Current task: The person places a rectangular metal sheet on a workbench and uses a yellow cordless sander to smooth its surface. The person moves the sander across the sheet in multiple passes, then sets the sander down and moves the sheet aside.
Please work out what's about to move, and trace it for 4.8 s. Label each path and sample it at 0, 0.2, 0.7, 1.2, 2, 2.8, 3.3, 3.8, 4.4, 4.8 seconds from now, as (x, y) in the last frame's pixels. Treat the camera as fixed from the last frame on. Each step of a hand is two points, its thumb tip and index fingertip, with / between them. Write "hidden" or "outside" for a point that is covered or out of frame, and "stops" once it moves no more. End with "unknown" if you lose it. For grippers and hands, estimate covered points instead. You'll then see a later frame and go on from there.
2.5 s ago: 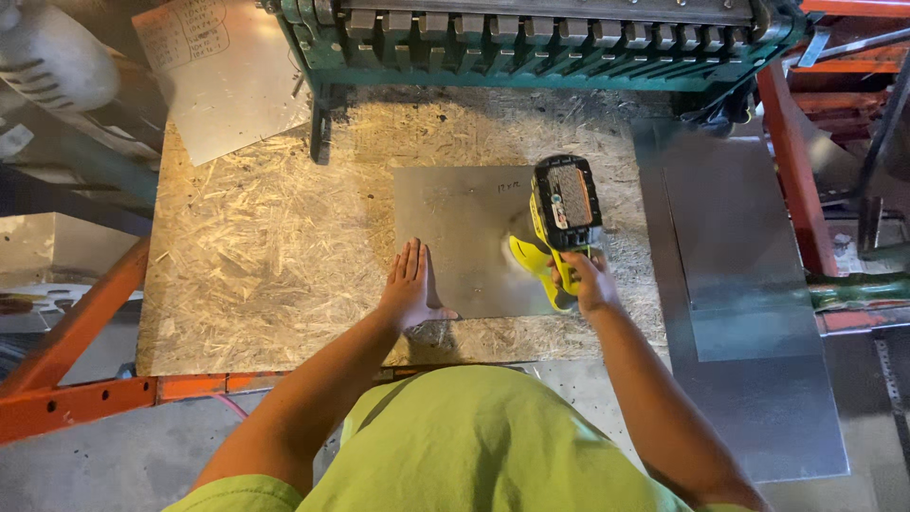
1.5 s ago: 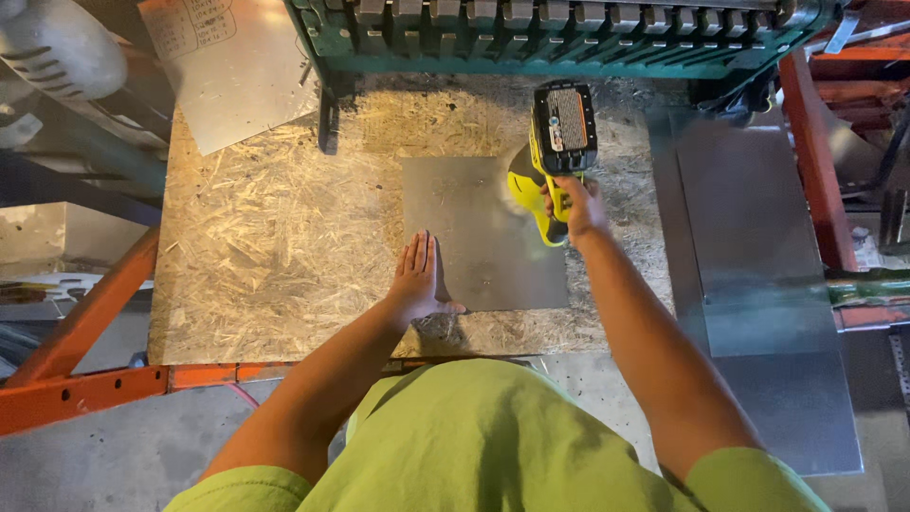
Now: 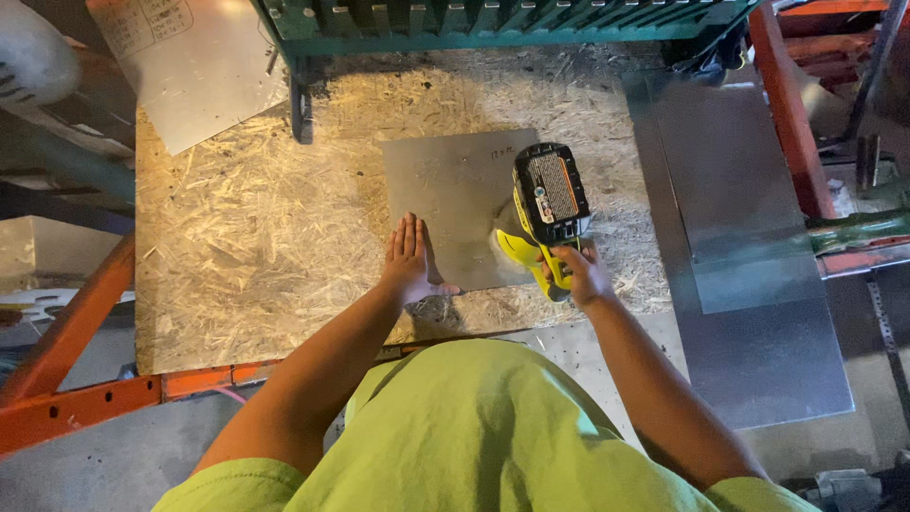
yellow cordless sander with black battery: (545, 220) (546, 234) (557, 255) (537, 254) (518, 234) (509, 195) (507, 163) (502, 149) (498, 130) (500, 141)
right hand: (552, 245)/(549, 241) (555, 259)/(546, 259) (564, 281)/(554, 282) (547, 283)/(536, 289) (528, 262)/(518, 264) (517, 219)/(513, 224) (512, 186)/(507, 187) (505, 166)/(499, 180) (501, 146)/(495, 161) (504, 158)/(496, 170)

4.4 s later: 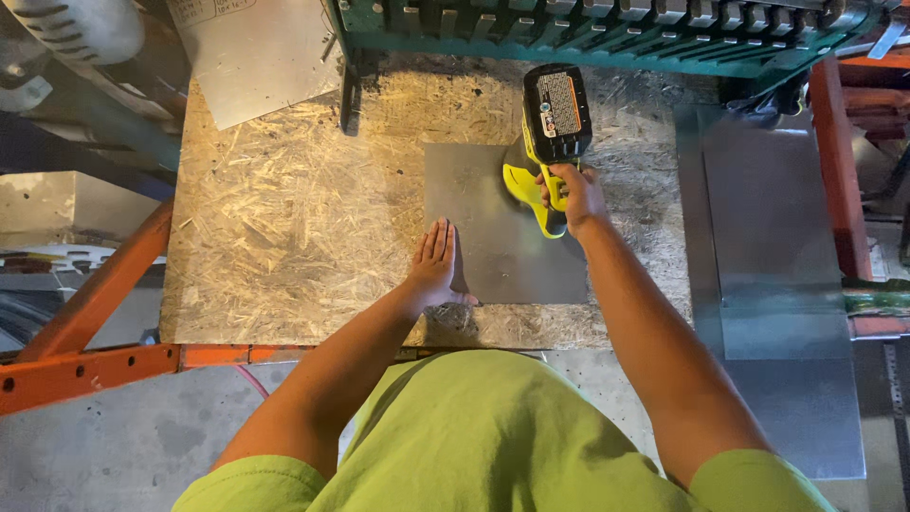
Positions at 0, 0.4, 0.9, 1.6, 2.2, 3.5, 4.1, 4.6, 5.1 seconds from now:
yellow cordless sander with black battery: (550, 148) (550, 159) (556, 216) (573, 256) (596, 247) (595, 163) (599, 225) (606, 257) (595, 278)
right hand: (551, 165)/(542, 179) (552, 177)/(542, 188) (562, 241)/(555, 248) (580, 285)/(570, 287) (599, 270)/(589, 273) (598, 176)/(587, 187) (605, 248)/(597, 254) (613, 283)/(600, 289) (602, 307)/(590, 313)

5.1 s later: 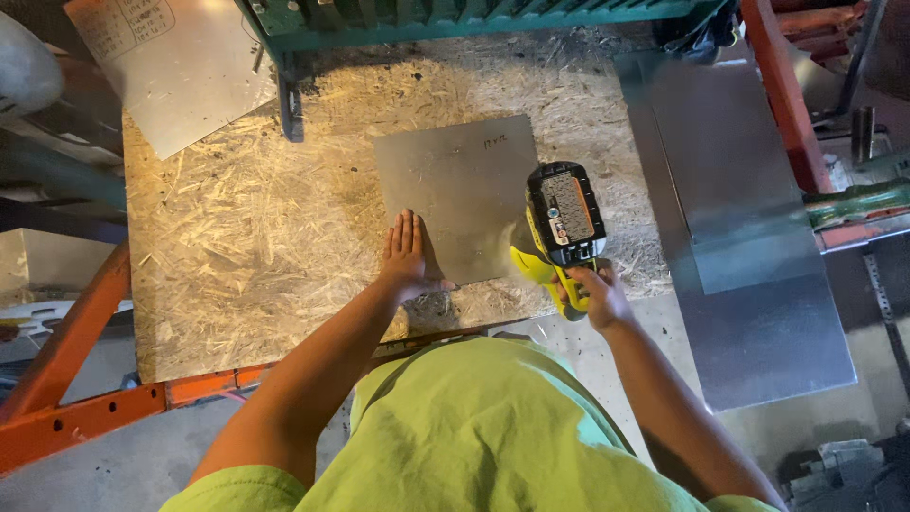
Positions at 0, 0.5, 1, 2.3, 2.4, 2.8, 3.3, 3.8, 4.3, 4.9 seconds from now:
yellow cordless sander with black battery: (557, 239) (511, 232) (486, 231) (556, 183) (550, 169) (535, 170) (529, 211) (521, 206) (514, 207) (522, 209)
left hand: (454, 290)/(417, 218) (450, 290)/(418, 217) (438, 299)/(419, 218) (434, 299)/(418, 219) (434, 298)/(418, 219) (431, 297)/(418, 220) (500, 270)/(471, 252) (553, 303)/(536, 284) (534, 299)/(529, 275) (539, 300)/(539, 285)
right hand: (569, 265)/(559, 274) (520, 264)/(515, 266) (491, 262)/(488, 265) (563, 207)/(561, 209) (556, 189)/(554, 191) (544, 192)/(541, 198) (540, 245)/(536, 258) (523, 236)/(534, 238) (535, 253)/(529, 246) (531, 159)/(521, 152)

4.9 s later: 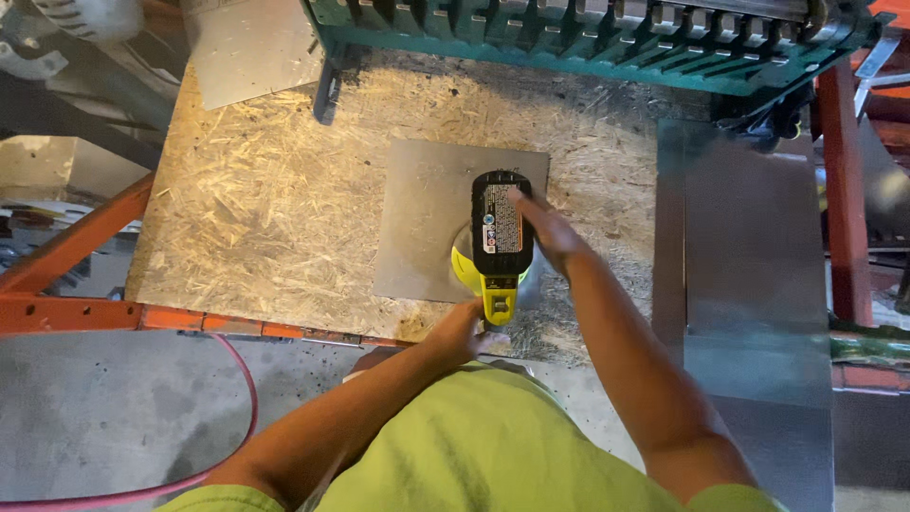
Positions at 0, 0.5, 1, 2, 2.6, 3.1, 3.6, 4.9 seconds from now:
yellow cordless sander with black battery: (498, 243) (496, 238) (482, 234) (438, 254) (387, 273) (371, 265) (374, 238) (421, 183)
left hand: (494, 339)/(499, 324) (522, 310)/(510, 292) (501, 296)/(492, 292) (454, 305)/(449, 301) (410, 315)/(404, 314) (394, 305)/(385, 304) (403, 275)/(394, 276) (450, 211)/(437, 222)
right hand: (506, 196)/(512, 188) (502, 192)/(509, 169) (496, 196)/(511, 186) (521, 283)/(526, 247) (498, 284)/(518, 246) (494, 285)/(517, 246) (498, 290)/(516, 247) (497, 292)/(518, 251)

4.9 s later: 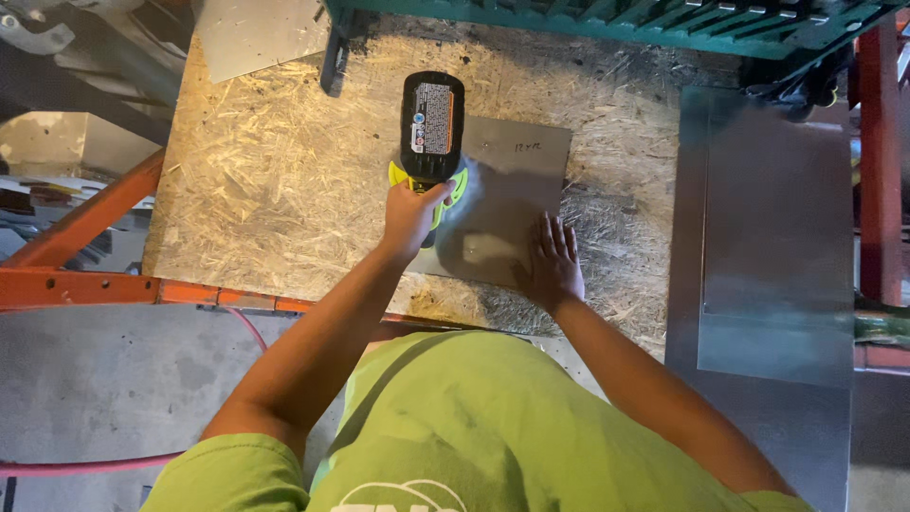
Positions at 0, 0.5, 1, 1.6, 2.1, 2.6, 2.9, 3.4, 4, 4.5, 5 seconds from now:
yellow cordless sander with black battery: (431, 152) (463, 150) (488, 147) (440, 133) (428, 123) (433, 108) (446, 110) (480, 106) (448, 87) (415, 83) (389, 101)
left hand: (460, 182)/(447, 194) (492, 189)/(481, 197) (518, 188)/(503, 195) (470, 174)/(460, 183) (455, 168)/(446, 178) (457, 154)/(449, 165) (469, 152)/(459, 161) (502, 156)/(491, 167) (470, 129)/(462, 140) (436, 122)/(429, 138) (411, 137)/(402, 155)
right hand: (508, 267)/(531, 224) (509, 266)/(530, 223) (509, 268)/(527, 225) (510, 272)/(527, 223) (477, 260)/(515, 217) (481, 259)/(513, 214) (480, 260)/(515, 213) (477, 253)/(512, 209) (477, 257)/(513, 212) (488, 271)/(515, 225) (497, 269)/(518, 223)

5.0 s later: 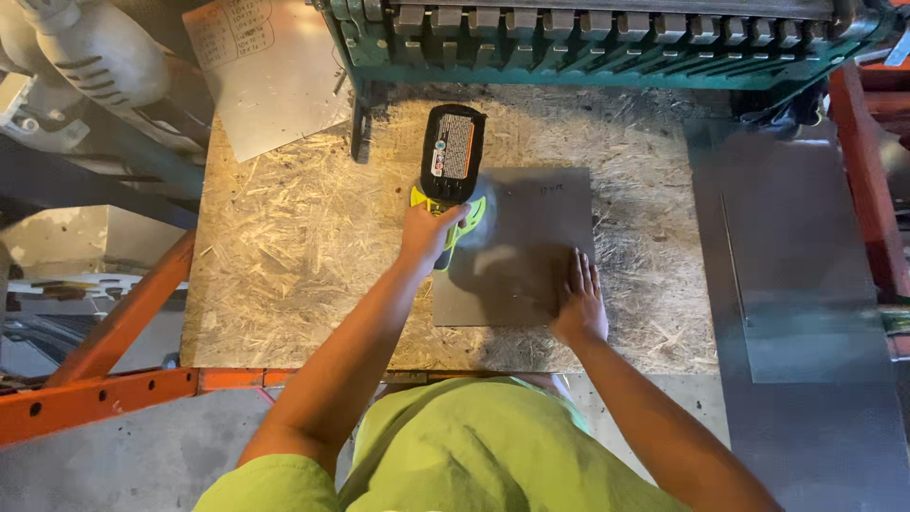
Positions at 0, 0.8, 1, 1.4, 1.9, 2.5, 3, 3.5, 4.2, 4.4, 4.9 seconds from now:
yellow cordless sander with black battery: (451, 175) (446, 216) (441, 241) (441, 273) (462, 286) (512, 276) (519, 257) (484, 224) (470, 183) (463, 170) (459, 152)
left hand: (475, 206)/(466, 223) (473, 254)/(455, 270) (454, 281)/(443, 285) (453, 324)/(446, 325) (464, 334)/(461, 328) (516, 328)/(511, 314) (531, 307)/(522, 307) (508, 264)/(498, 268) (494, 212)/(482, 224) (486, 201)/(475, 215) (481, 181)/(472, 196)
right hand: (545, 314)/(559, 267) (526, 308)/(555, 254) (524, 309)/(554, 254) (532, 308)/(556, 256) (546, 291)/(556, 256) (564, 282)/(557, 260) (562, 281)/(556, 263) (564, 284)/(557, 258) (565, 285)/(557, 263) stops

